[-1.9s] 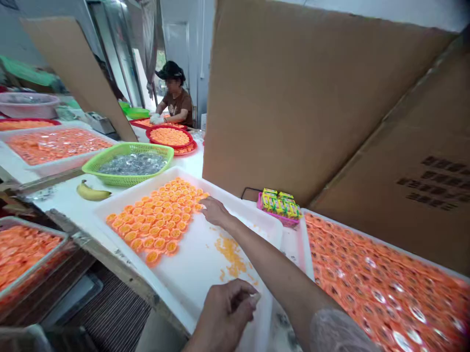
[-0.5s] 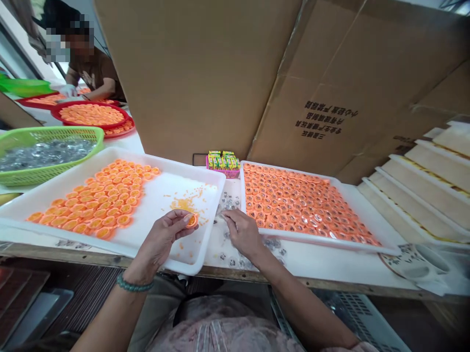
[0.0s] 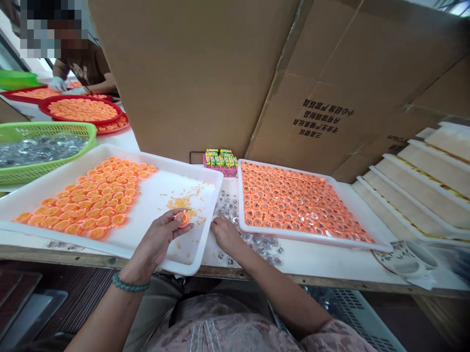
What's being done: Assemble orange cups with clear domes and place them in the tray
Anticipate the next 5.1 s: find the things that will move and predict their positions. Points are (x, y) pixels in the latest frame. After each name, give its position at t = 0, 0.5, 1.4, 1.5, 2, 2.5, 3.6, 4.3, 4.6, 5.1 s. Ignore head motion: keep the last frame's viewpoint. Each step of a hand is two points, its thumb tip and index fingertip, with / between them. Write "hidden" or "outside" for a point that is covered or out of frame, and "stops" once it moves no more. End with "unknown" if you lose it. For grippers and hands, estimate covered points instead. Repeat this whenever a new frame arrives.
clear plastic dome: hidden hidden (224, 235) (224, 232) (213, 220) (195, 219) (195, 217) (182, 216) (180, 216) (179, 214)
small thin stick: (199, 213) (177, 212) (181, 215) (180, 216) (183, 214) hidden (180, 206) stops
left hand: (186, 217)/(185, 213) (186, 216)/(185, 207) (189, 218)/(186, 214) (189, 218)/(187, 213) (188, 216)/(189, 212) (182, 213)/(182, 212) (178, 211)/(184, 206) (180, 212)/(189, 208) (189, 221)/(192, 207) (183, 218)/(183, 207)
right hand: (212, 228)/(210, 230) (225, 241)/(218, 243) (221, 237)/(222, 234) (222, 234)/(222, 228) (213, 222)/(213, 212) (197, 218)/(197, 213) (195, 217)/(198, 213) (186, 212)/(184, 211) (184, 214)/(184, 215) (194, 283)/(188, 279)

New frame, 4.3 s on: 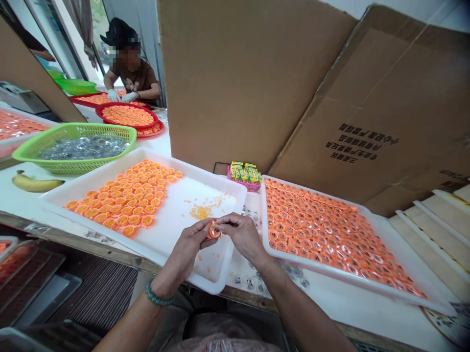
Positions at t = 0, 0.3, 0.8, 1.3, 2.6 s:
left hand: (213, 225)/(219, 222) (222, 236)/(223, 221) (217, 231)/(214, 219) (222, 235)/(221, 221) (220, 235)/(218, 225)
right hand: (217, 225)/(215, 223) (216, 227)/(215, 227) (227, 306)/(221, 301) (220, 238)/(215, 228) (219, 242)/(216, 224)

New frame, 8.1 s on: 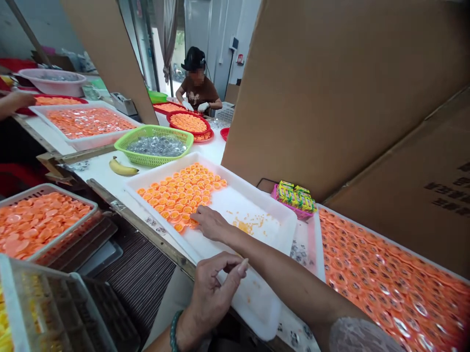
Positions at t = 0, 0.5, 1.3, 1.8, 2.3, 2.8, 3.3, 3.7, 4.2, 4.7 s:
orange plastic cup: hidden (198, 220) (230, 226) (260, 247) (261, 252) (263, 254) (263, 254) (262, 254) (266, 257) (265, 256)
clear plastic dome: hidden hidden hidden hidden hidden hidden hidden (316, 299) (297, 276) (283, 263)
small thin stick: (244, 264) (236, 258) hidden hidden hidden hidden hidden hidden hidden hidden
left hand: (244, 266)/(249, 272) (235, 260)/(241, 263) (222, 231)/(219, 219) (259, 242)/(262, 236) (262, 244)/(265, 244) (266, 248)/(265, 246) (266, 247)/(265, 245) (265, 246)/(264, 244) (269, 251)/(268, 245) (266, 247)/(268, 246)

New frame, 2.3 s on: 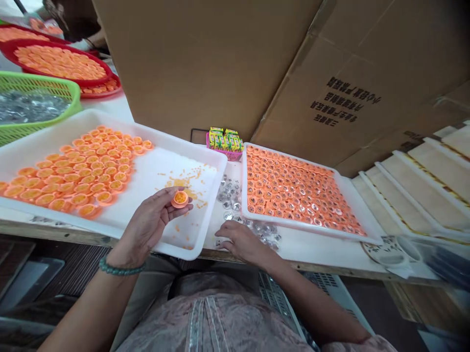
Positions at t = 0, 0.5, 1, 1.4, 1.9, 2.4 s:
clear plastic dome: hidden hidden hidden (228, 215) (206, 205) (195, 200)
right hand: (221, 242)/(217, 238) (219, 239)/(218, 238) (222, 238)/(222, 234) (226, 221)/(225, 212) (206, 207)/(208, 200) (196, 199)/(200, 195)

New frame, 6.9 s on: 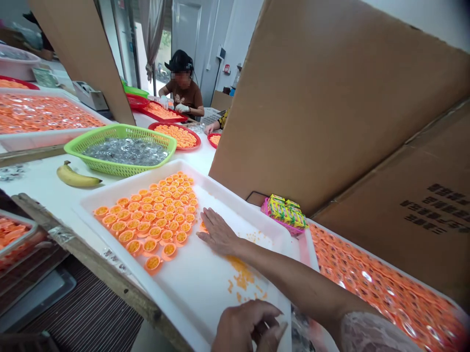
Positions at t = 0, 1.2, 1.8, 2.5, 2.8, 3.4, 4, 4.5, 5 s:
orange plastic cup: hidden (254, 286) (257, 284) (264, 300) (259, 297) (252, 292) (252, 296) (260, 303) (263, 304)
small thin stick: hidden hidden hidden (282, 289) (256, 287) (260, 287) (265, 286) hidden hidden
cluster of four orange cups: (203, 226) (211, 244) stops
right hand: (198, 236)/(201, 213) (254, 291)/(244, 278) (261, 297)/(254, 279) (284, 301)/(275, 280) (262, 291)/(257, 291) (254, 277)/(250, 278) (259, 288)/(251, 287) (315, 313)/(303, 307) outside/(298, 347)

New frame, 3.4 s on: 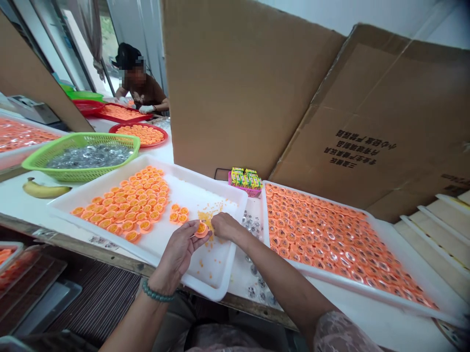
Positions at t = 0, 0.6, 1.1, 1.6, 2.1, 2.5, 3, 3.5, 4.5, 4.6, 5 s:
orange plastic cup: (201, 230) (202, 232) (207, 234) (210, 235) (210, 235) (210, 236) (212, 237) (206, 236) (209, 232) (208, 231) (207, 228)
clear plastic dome: hidden hidden hidden hidden hidden hidden (252, 250) (244, 245) (224, 233) (225, 232) (209, 227)
left hand: (200, 224)/(201, 223) (201, 225)/(202, 225) (209, 229)/(206, 228) (213, 230)/(209, 228) (214, 230)/(208, 228) (215, 231)/(210, 229) (218, 232)/(214, 228) (213, 229)/(209, 227) (210, 227)/(207, 226) (211, 227)/(207, 225) (207, 225)/(209, 222)
right hand: (216, 228)/(215, 230) (206, 226)/(201, 227) (248, 233)/(242, 232) (253, 263)/(249, 261) (246, 271)/(239, 259) (247, 275)/(245, 259) (249, 254)/(248, 241) (214, 243)/(207, 233) (229, 234)/(226, 221) (227, 233)/(227, 222) (215, 226)/(215, 223)

